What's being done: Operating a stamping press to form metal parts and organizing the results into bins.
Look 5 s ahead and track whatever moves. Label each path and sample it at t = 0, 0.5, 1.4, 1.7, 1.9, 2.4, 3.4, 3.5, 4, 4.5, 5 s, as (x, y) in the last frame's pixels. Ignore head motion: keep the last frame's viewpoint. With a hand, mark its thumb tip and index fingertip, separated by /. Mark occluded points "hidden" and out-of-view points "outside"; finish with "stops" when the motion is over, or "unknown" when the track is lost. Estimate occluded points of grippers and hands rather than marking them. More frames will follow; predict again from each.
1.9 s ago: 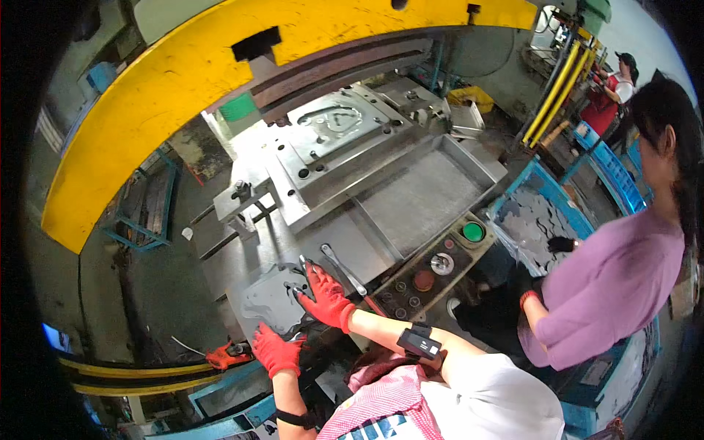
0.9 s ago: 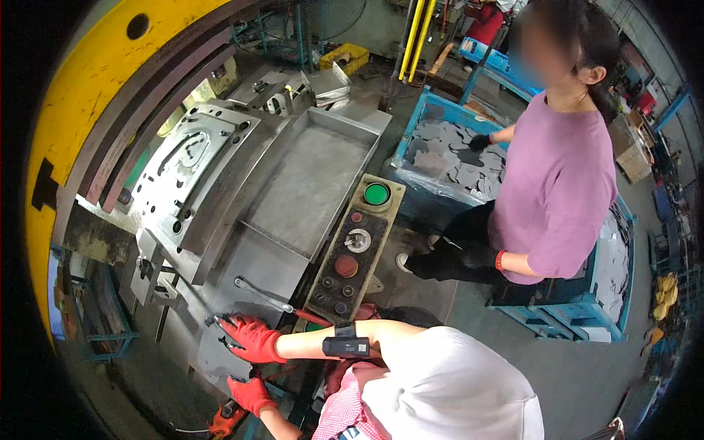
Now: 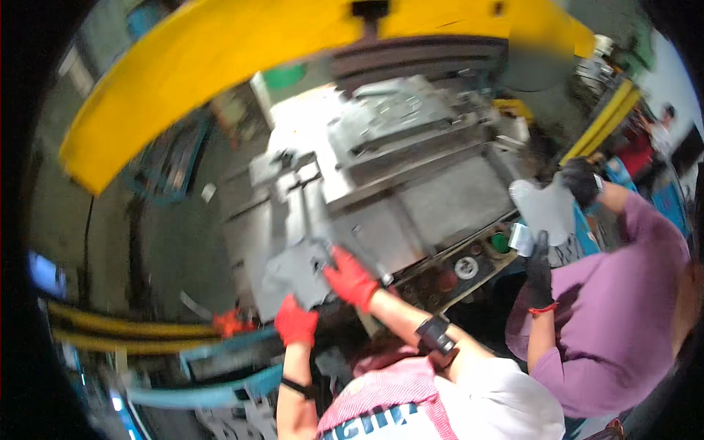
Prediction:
stack of gray stamped metal plates: (298, 274) (321, 276) (307, 280) (308, 273) (316, 276) (309, 276) (308, 334) (314, 366) (341, 436) outside outside
left hand: (309, 308)/(297, 298) (347, 313)/(331, 305) (335, 311)/(304, 289) (326, 290)/(303, 266) (328, 291)/(300, 264) (318, 291)/(287, 265) (335, 338)/(310, 318) (342, 359)/(320, 340) outside/(337, 434) outside outside
right hand: (323, 266)/(325, 243) (334, 254)/(341, 236) (347, 280)/(336, 256) (343, 269)/(328, 246) (341, 274)/(324, 239) (330, 276)/(317, 237) (334, 328)/(314, 302) (335, 356)/(317, 330) (345, 411)/(329, 404) outside outside

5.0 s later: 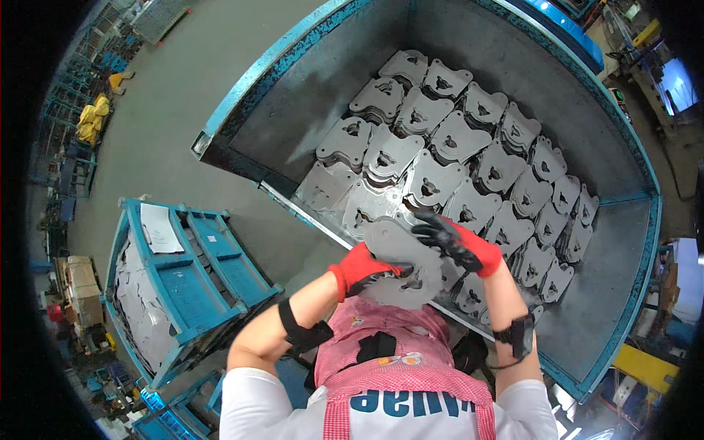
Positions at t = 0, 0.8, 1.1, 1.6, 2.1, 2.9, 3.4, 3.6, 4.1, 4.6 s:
stack of gray stamped metal plates: (403, 264) (381, 229) (349, 196) (334, 189) (325, 186) (326, 185) hidden hidden hidden hidden
left hand: (402, 272)/(405, 249) (343, 204)/(320, 157) (292, 192)/(271, 171) (298, 180)/(282, 162) (301, 183)/(284, 164) (296, 182)/(280, 164) (400, 239)/(401, 229) (414, 376)/(419, 386) (419, 385)/(421, 386) (427, 389)/(428, 389)
right hand: (441, 248)/(420, 220) (398, 216)/(399, 207) (368, 182)/(370, 179) (349, 180)/(354, 184) (335, 175)/(345, 181) (322, 195)/(315, 202) (351, 196)/(354, 191) (405, 216)/(406, 213) (452, 270)/(452, 263) (477, 299)/(482, 289)

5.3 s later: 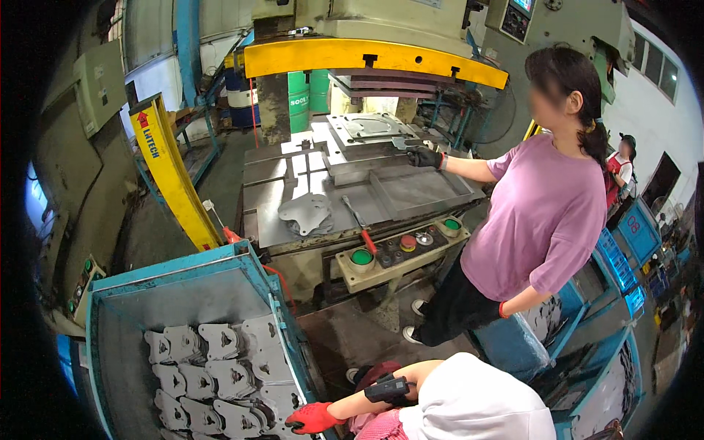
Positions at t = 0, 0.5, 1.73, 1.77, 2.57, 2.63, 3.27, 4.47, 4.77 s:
left hand: (376, 382)/(377, 375) (385, 371)/(386, 366) (293, 371)/(297, 360) (298, 364)/(302, 351) (345, 303)/(338, 297) (344, 303)/(336, 297) (345, 297)/(339, 292) (344, 301)/(342, 300) (344, 299)/(340, 300)
right hand: (297, 432)/(288, 422) (300, 424)/(289, 415) (355, 308)/(351, 303) (358, 303)/(355, 298) (377, 268)/(375, 268) (374, 270)/(374, 272) (369, 268)/(368, 272) (358, 277)/(360, 281) (358, 275)/(360, 280)

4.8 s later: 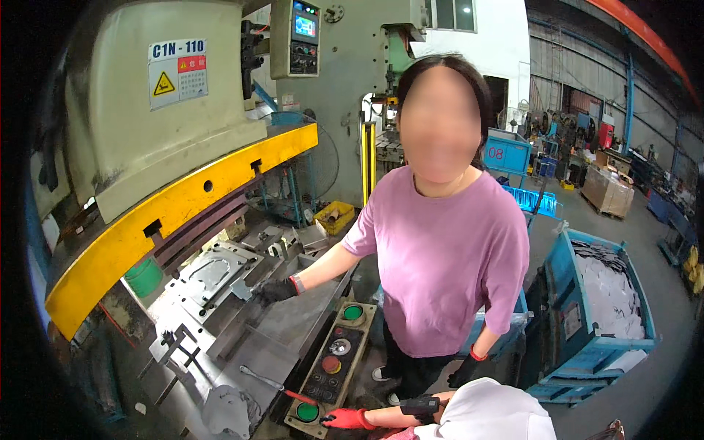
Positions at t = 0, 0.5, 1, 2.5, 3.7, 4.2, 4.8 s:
left hand: outside outside outside outside (318, 426)/(311, 435) stops
right hand: (320, 425)/(325, 423) (322, 426)/(325, 424) (330, 427)/(331, 425) (330, 407)/(333, 402) (339, 394)/(340, 386) (342, 394)/(343, 388) (332, 392)/(332, 380)

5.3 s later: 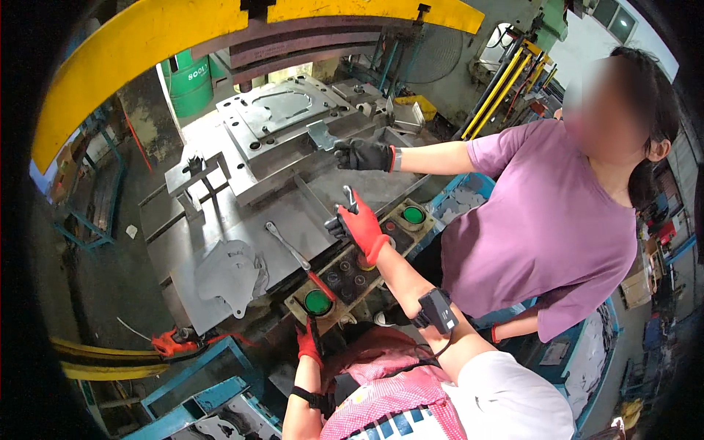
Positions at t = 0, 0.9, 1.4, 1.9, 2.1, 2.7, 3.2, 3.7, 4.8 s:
left hand: (306, 319)/(300, 322) (302, 308)/(307, 309) (297, 311)/(300, 313) (303, 321)/(288, 322) (303, 326)/(285, 324) (297, 324)/(298, 324) (318, 316)/(300, 312) (318, 309)/(301, 311) (317, 309)/(290, 317)
right hand: (338, 209)/(345, 194) (347, 311)/(348, 302) (343, 315)/(343, 308) (361, 248)/(367, 235) (333, 204)/(348, 180) (362, 254)/(371, 235) (387, 287)/(391, 279) (390, 285)/(395, 277) (401, 231)/(416, 214)

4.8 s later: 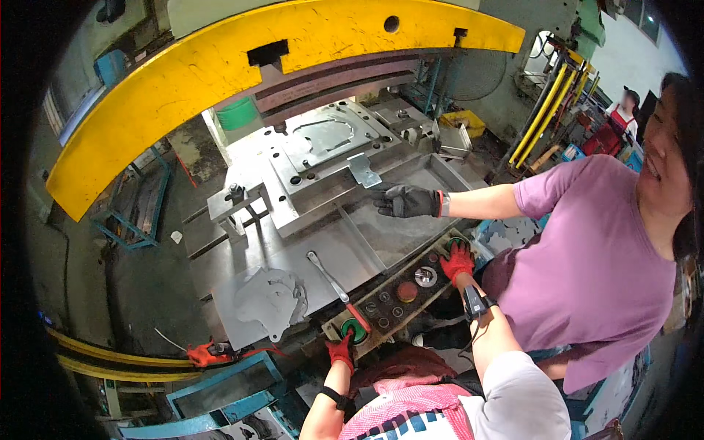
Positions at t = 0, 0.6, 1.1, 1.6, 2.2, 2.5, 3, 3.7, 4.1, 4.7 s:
right hand: (441, 257)/(456, 240) (437, 262)/(453, 241) (436, 265)/(452, 242) (436, 265)/(452, 242) (434, 267)/(451, 242) (436, 266)/(452, 242) (436, 266)/(451, 243) (430, 259)/(450, 237) (419, 286)/(438, 261) (355, 227)/(372, 191)

